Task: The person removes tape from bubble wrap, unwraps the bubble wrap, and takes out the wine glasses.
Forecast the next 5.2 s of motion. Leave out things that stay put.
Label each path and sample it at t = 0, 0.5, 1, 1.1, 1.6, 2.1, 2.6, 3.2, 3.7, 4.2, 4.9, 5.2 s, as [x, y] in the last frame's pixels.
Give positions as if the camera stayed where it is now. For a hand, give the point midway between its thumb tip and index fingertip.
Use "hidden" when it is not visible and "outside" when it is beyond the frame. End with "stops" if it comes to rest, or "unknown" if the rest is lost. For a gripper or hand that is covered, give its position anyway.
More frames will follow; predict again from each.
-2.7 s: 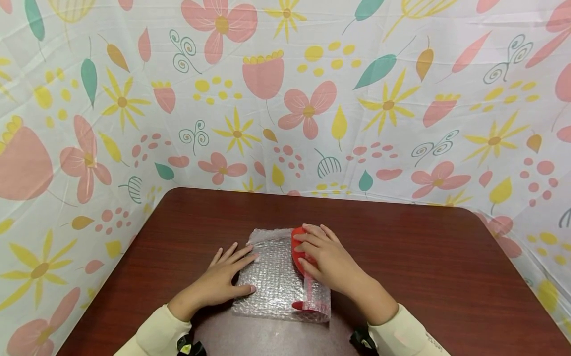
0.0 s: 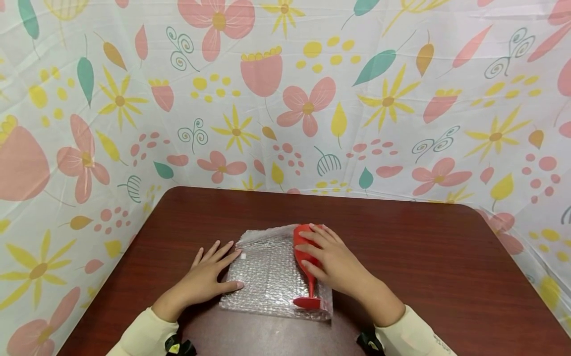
red plastic wine glass: [308, 263] [309, 262] [309, 263] [309, 262] [309, 262] [311, 262] [315, 262] [319, 263] [324, 263] [328, 262] [332, 254] [336, 248]
clear bubble wrap sheet: [278, 272] [277, 270] [275, 271] [274, 270] [271, 270] [270, 270] [270, 270] [270, 269] [270, 268] [270, 265] [270, 260] [269, 258]
left hand: [251, 267] [248, 266] [243, 265] [242, 265] [237, 265] [234, 265] stops
right hand: [309, 257] [309, 258] [311, 257] [311, 257] [313, 257] [314, 255] [319, 258] [323, 257] [335, 254] [342, 256] [347, 253] [350, 251]

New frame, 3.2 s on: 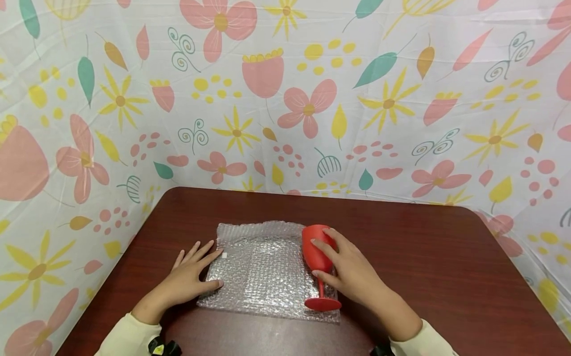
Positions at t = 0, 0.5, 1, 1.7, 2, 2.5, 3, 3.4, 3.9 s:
red plastic wine glass: [319, 264] [324, 264] [327, 264] [332, 256] [336, 250] [352, 236] [372, 223] stops
clear bubble wrap sheet: [269, 270] [269, 270] [270, 266] [270, 261] [269, 259] stops
right hand: [323, 258] [335, 256] [341, 258] [347, 254] [350, 253] [359, 247] [371, 237] [375, 232] [376, 233]

